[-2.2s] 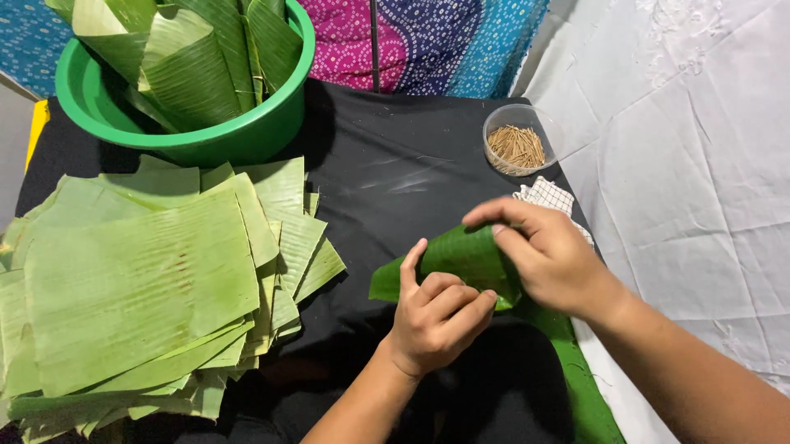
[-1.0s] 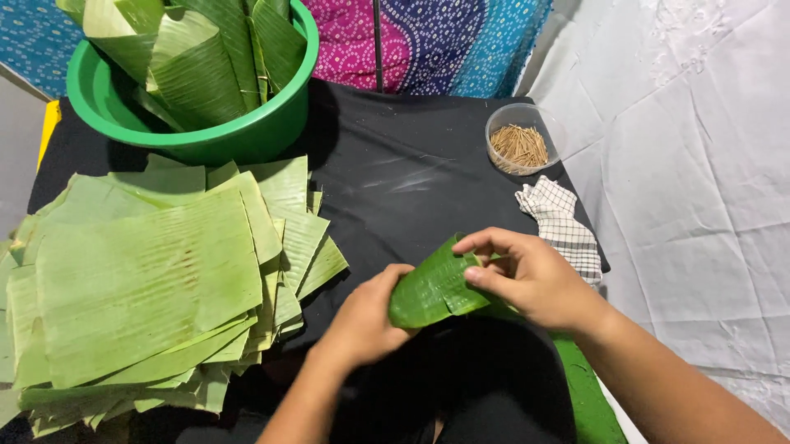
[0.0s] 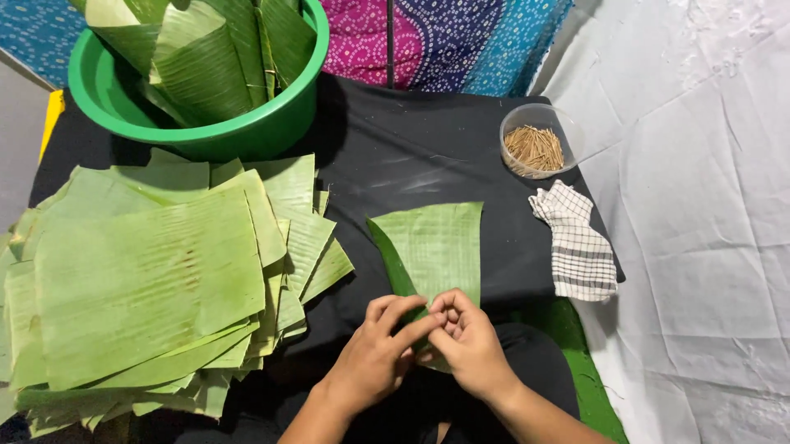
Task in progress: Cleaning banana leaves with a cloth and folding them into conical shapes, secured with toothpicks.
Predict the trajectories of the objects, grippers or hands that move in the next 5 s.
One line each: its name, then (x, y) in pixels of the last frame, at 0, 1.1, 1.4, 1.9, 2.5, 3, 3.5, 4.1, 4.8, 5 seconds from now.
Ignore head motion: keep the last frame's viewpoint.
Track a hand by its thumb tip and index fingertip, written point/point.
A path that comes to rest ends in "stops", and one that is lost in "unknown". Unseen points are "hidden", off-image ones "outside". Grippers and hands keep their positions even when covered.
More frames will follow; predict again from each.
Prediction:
green banana leaf sheet: (432, 261) (429, 301) (448, 308) (459, 303) (460, 408) (513, 324) (512, 267) (438, 251) (484, 261) (494, 267)
left hand: (418, 355)/(439, 318) (368, 323)/(377, 314) (360, 294)/(368, 304) (371, 252)/(387, 260) (443, 410)/(439, 428) (420, 303)/(439, 302) (445, 329)/(425, 281) (428, 342)/(444, 304) (414, 369)/(455, 326) (417, 372)/(455, 328)
right hand: (432, 333)/(430, 315) (406, 223)/(401, 216) (446, 232)/(446, 236) (486, 317)/(492, 316) (472, 403)/(471, 398) (486, 310)/(492, 297) (492, 269)/(491, 268) (491, 277)/(471, 270) (520, 300)/(498, 291) (523, 327)/(506, 315)

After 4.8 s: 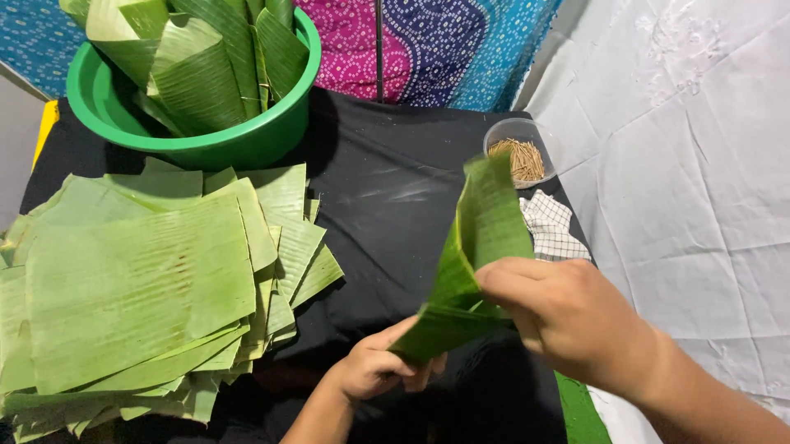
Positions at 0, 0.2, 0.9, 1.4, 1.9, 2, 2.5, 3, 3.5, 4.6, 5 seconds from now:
green banana leaf sheet: (472, 265) (480, 271) (464, 287) (463, 267) (450, 257) (444, 256) (435, 263) (440, 259) (433, 249) (407, 189) (379, 184)
left hand: (404, 371)/(443, 330) (406, 375)/(443, 332) (399, 363)/(446, 350) (410, 321)/(429, 309) (460, 324)/(397, 280) (455, 320)/(403, 279) (444, 345)/(425, 299) (451, 373)/(451, 315) (445, 355)/(450, 315) (436, 248)/(425, 232) (422, 234)/(411, 243)
right hand: (503, 300)/(483, 291) (505, 325)/(490, 313) (487, 348)/(472, 339) (466, 300)/(477, 297) (443, 303)/(459, 303) (438, 312)/(447, 310) (440, 350)/(446, 337) (434, 342)/(432, 319) (447, 307)/(446, 281) (425, 199)/(430, 183) (427, 251)/(431, 232)

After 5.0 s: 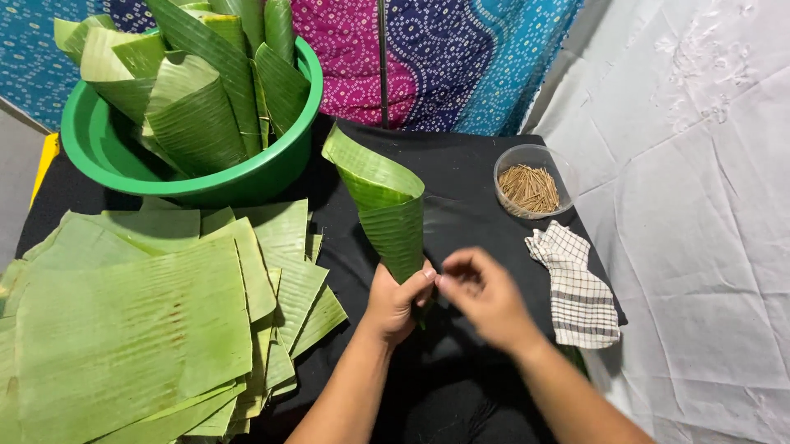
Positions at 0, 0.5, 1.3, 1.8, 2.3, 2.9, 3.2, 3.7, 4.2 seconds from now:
green banana leaf sheet: (391, 216) (418, 218) (432, 231) (425, 240) (440, 243) (489, 145) (475, 132) (475, 136) (474, 140)
left hand: (438, 270)/(426, 279) (451, 283)/(445, 266) (445, 290)/(446, 266) (451, 300)/(446, 272) (454, 304)/(460, 284) (498, 195)/(501, 188) (486, 167)/(488, 166) (475, 168)/(483, 167) (457, 174)/(479, 166)
right hand: (443, 285)/(447, 264) (442, 320)/(446, 286) (440, 320)/(435, 305) (442, 338)/(431, 323) (457, 332)/(449, 315) (506, 235)/(513, 230) (538, 178)/(534, 174) (521, 171)/(523, 173) (531, 177)/(534, 174)

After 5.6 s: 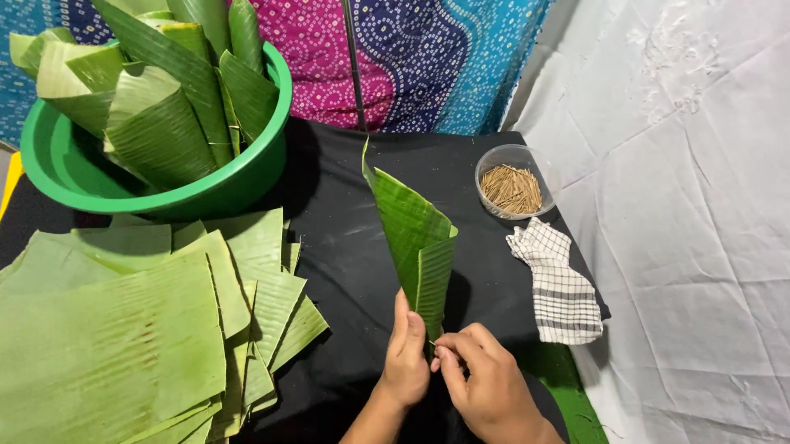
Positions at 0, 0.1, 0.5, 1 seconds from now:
wooden toothpick: (433, 344) (432, 344) (432, 337) (432, 328)
left hand: (410, 311)/(422, 275) (411, 314)/(417, 276) (410, 313)/(407, 274) (411, 302)/(420, 259)
right hand: (442, 355)/(437, 349) (441, 356)/(435, 347) (435, 345)/(432, 339) (444, 330)/(439, 335)

